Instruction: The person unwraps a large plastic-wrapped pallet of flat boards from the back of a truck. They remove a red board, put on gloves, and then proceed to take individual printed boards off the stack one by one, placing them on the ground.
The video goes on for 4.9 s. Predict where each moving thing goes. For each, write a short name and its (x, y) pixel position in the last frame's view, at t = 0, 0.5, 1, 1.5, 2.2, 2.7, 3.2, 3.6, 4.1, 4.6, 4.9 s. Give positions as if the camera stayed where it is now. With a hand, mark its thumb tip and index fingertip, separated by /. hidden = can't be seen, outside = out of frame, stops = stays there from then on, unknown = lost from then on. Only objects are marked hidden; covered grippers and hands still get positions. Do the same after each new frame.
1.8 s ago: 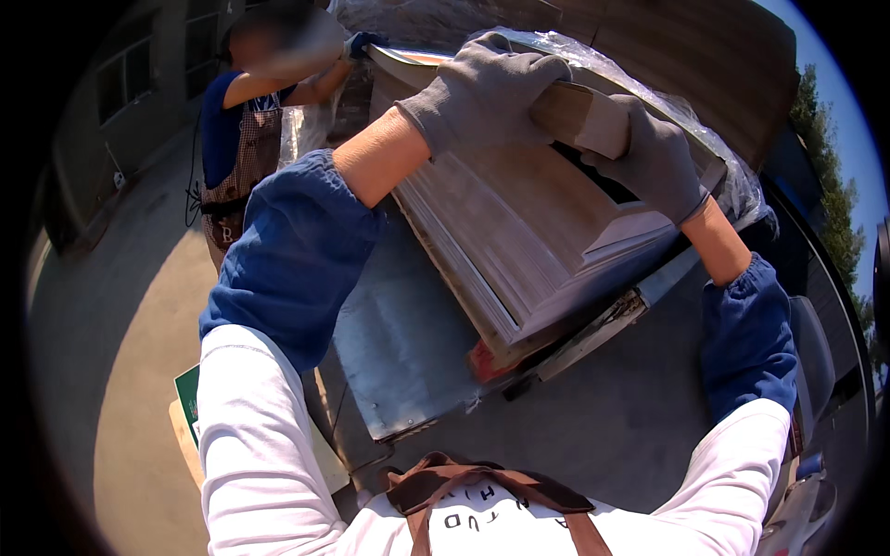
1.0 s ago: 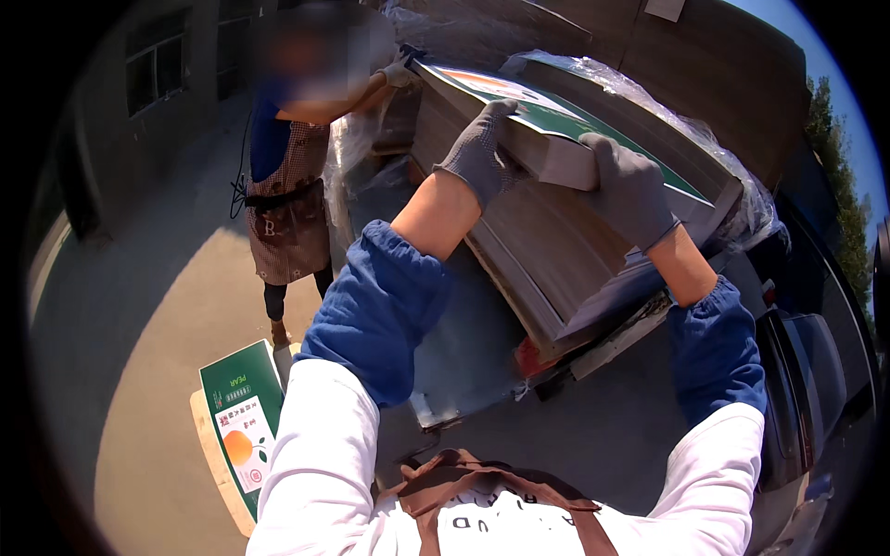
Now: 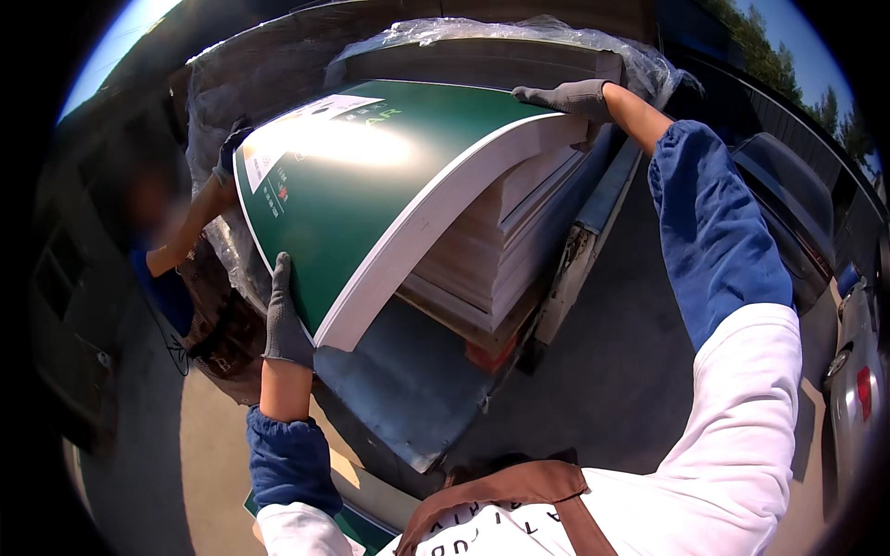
bundle of green pear-printed boards: (341, 125) (290, 148) (142, 319) (75, 386) (106, 372) (138, 312) (118, 278) (141, 249) (168, 249) (210, 316) (210, 308)
left hand: (279, 257)/(303, 249) (313, 244)/(340, 245) (202, 362)/(227, 359) (161, 418)/(176, 417) (212, 433)/(229, 430) (240, 431)/(256, 431) (147, 405)/(166, 417) (133, 353)/(148, 368) (142, 368)/(167, 390) (219, 486)/(230, 499) (207, 470)/(227, 483)
right hand: (515, 109)/(527, 111) (513, 110)/(524, 117) (384, 196)/(444, 210) (170, 368)/(230, 361) (216, 369)/(263, 359) (273, 309)/(305, 315) (293, 194)/(318, 208) (303, 139)/(324, 152) (255, 137)/(280, 143) (361, 335)/(387, 346) (370, 306)/(382, 344)

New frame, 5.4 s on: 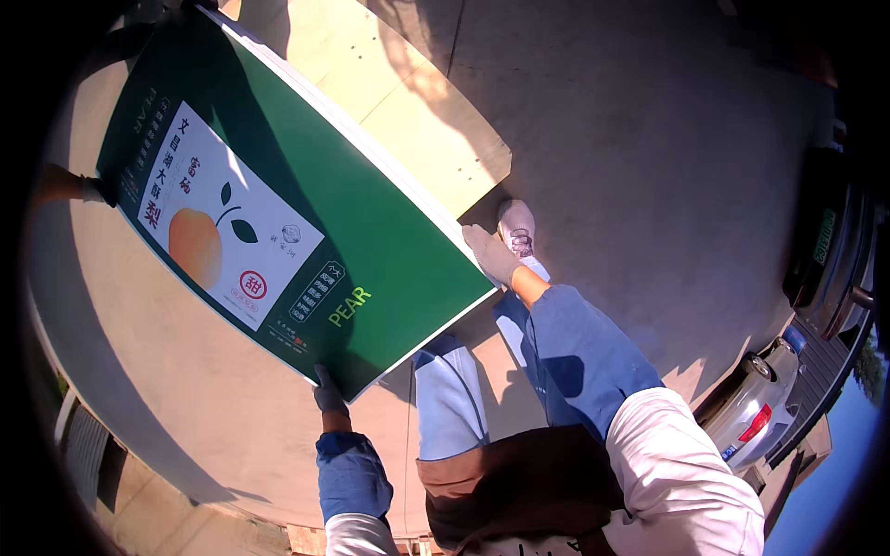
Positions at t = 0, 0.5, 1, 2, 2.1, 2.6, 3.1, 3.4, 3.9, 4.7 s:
bundle of green pear-printed boards: (239, 222) (216, 236) hidden hidden hidden hidden hidden hidden hidden hidden
left hand: (318, 369)/(322, 372) (321, 322)/(274, 325) unknown
right hand: (462, 244)/(465, 236) (844, 316)/(843, 305) unknown

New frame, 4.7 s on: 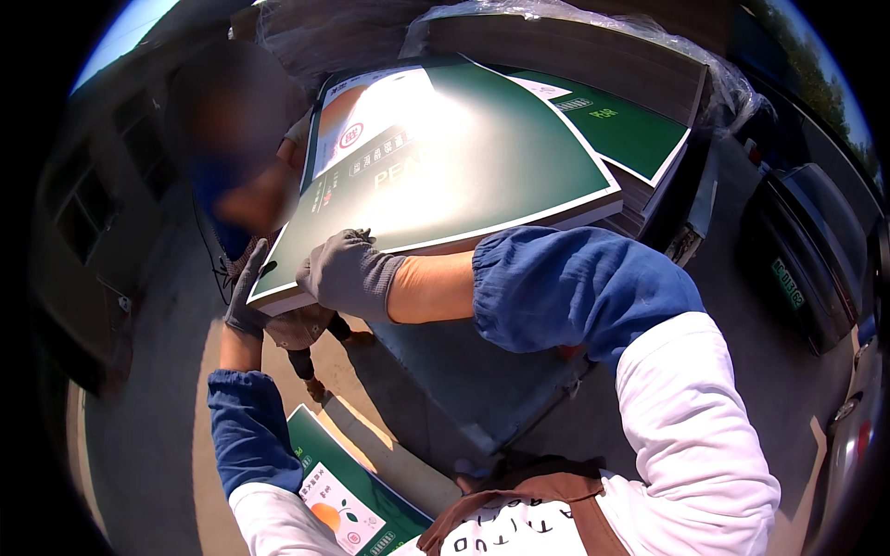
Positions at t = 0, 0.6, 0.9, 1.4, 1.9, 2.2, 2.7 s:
bundle of green pear-printed boards: (396, 122) (395, 129) (382, 144) (386, 142) (384, 150) (403, 184) (400, 172)
left hand: (258, 245)/(280, 242) (353, 276)/(372, 278) (392, 300)/(407, 303) (393, 332)/(405, 341) (428, 333)/(449, 350) (430, 356)/(448, 371) (447, 340)/(463, 355)
right hand: (329, 278)/(315, 258) (635, 171)/(621, 191) (590, 184)/(609, 194) (595, 216)/(611, 225) (611, 164)/(624, 183) (621, 215)/(630, 231) (632, 191)/(638, 205)

